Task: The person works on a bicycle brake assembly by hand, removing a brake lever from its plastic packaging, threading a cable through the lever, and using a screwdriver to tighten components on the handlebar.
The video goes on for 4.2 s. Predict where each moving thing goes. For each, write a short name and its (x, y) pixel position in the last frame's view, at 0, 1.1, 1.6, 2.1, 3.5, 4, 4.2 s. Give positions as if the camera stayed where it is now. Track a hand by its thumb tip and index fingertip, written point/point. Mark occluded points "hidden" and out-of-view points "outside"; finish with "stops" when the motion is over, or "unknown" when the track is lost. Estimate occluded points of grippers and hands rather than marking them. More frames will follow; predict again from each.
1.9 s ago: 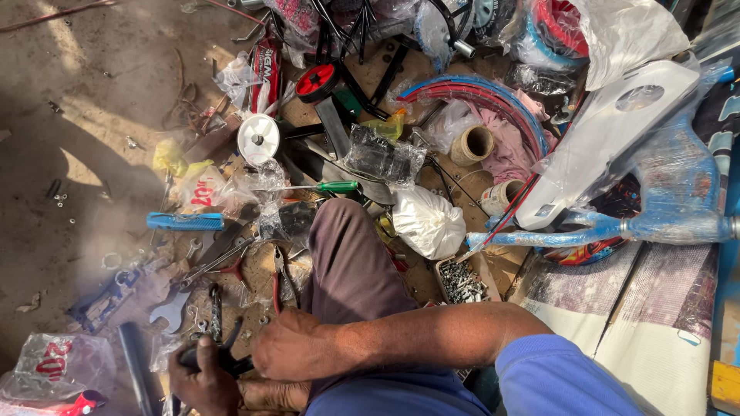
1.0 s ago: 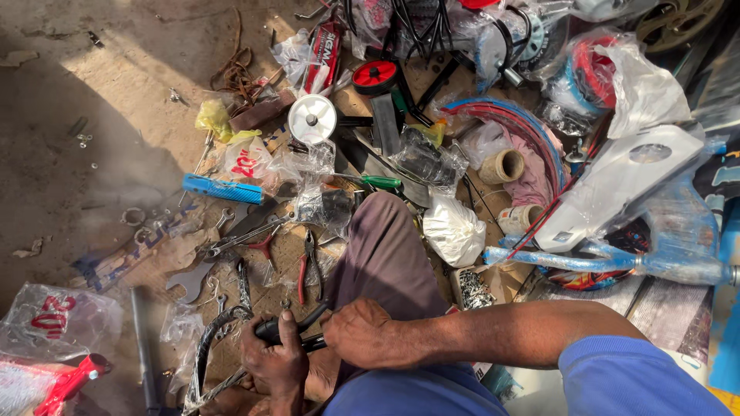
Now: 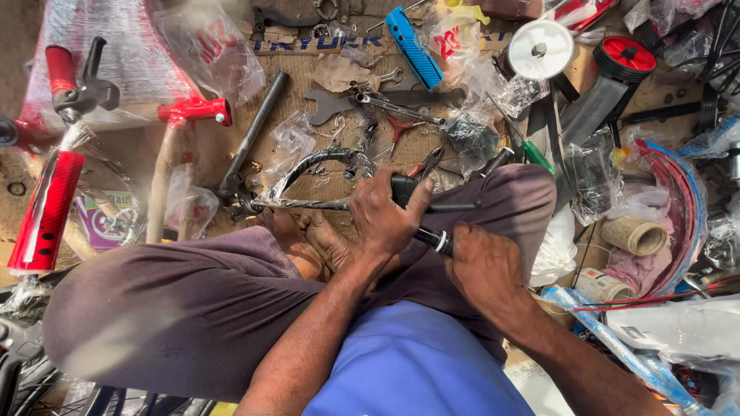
black handlebar with brake lever: (341, 173) (385, 176) (384, 162) (385, 167) (381, 164) (383, 169) (387, 163)
black rubber handlebar grip: (449, 244) (509, 207) (501, 197) (511, 189) (500, 196) (511, 197) (520, 199)
left hand: (429, 183)/(401, 177) (439, 209)/(438, 190) (433, 199)/(440, 181) (444, 196)/(444, 178) (437, 200)/(441, 180) (437, 193)/(452, 178) (444, 198)/(447, 184)
right hand: (451, 256)/(463, 243) (520, 212)/(518, 194) (508, 206)/(515, 193) (532, 191)/(532, 183) (514, 194)/(519, 191) (503, 204)/(514, 183) (487, 219)/(514, 208)

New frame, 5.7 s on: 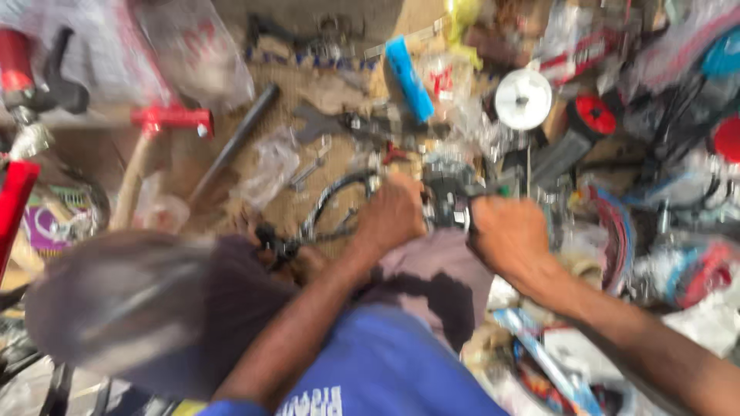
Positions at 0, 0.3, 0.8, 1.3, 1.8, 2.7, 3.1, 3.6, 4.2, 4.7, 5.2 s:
black rubber handlebar grip: (474, 215) (475, 215) (479, 227) (491, 223) (486, 217) (477, 215) (476, 219) (497, 223) (474, 199) (475, 213) (471, 210)
left hand: (418, 218)/(410, 209) (417, 215)/(425, 198) (429, 231)/(424, 212) (426, 218)/(424, 203) (431, 223)/(422, 205) (430, 221)/(426, 204) (433, 220)/(431, 202) (424, 216)/(425, 202) (417, 199)/(422, 186) (418, 204)/(418, 197) (430, 210)/(431, 199)
right hand: (485, 235)/(487, 227) (488, 215)/(488, 215) (478, 243)/(492, 233) (477, 242)/(484, 213) (441, 95)/(446, 120) (488, 216)/(488, 211) (480, 233)/(479, 216) (470, 220)/(471, 232) (469, 215)/(469, 188) (481, 222)/(480, 207) (480, 221)/(478, 211)

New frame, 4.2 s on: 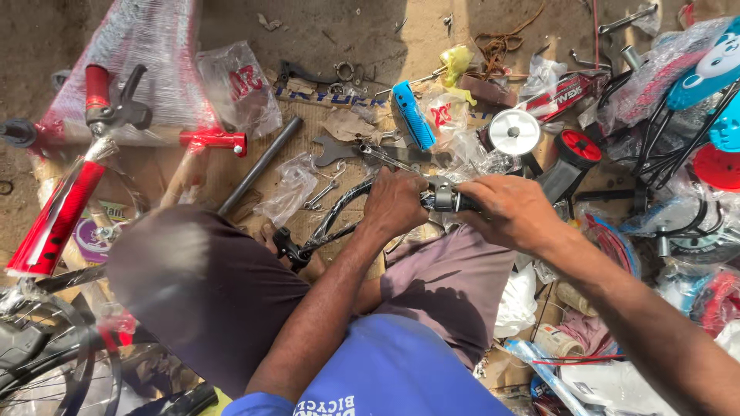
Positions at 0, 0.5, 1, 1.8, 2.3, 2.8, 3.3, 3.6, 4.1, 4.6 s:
black handlebar with brake lever: (364, 191) (365, 182) (368, 191) (376, 191) (374, 191) (359, 204) (364, 210) (354, 224) (345, 207) (358, 219)
black rubber handlebar grip: (472, 202) (475, 220) (471, 217) (482, 227) (475, 228) (480, 208) (470, 195) (461, 196) (455, 185) (470, 225)
left hand: (420, 206)/(424, 194) (421, 211)/(421, 205) (433, 217)/(433, 206) (431, 222)/(434, 209) (432, 221)/(432, 210) (419, 208)/(416, 182) (462, 160)/(441, 167) (458, 158)/(442, 155) (438, 136)/(421, 148) (448, 240)/(443, 170)
right hand: (467, 218)/(467, 192) (481, 229)/(479, 214) (480, 227)/(477, 218) (471, 227)/(473, 225) (460, 238)/(469, 226) (515, 178)/(496, 172) (498, 168)/(486, 158) (496, 165)/(483, 164) (476, 158)/(478, 153) (483, 219)/(487, 213)

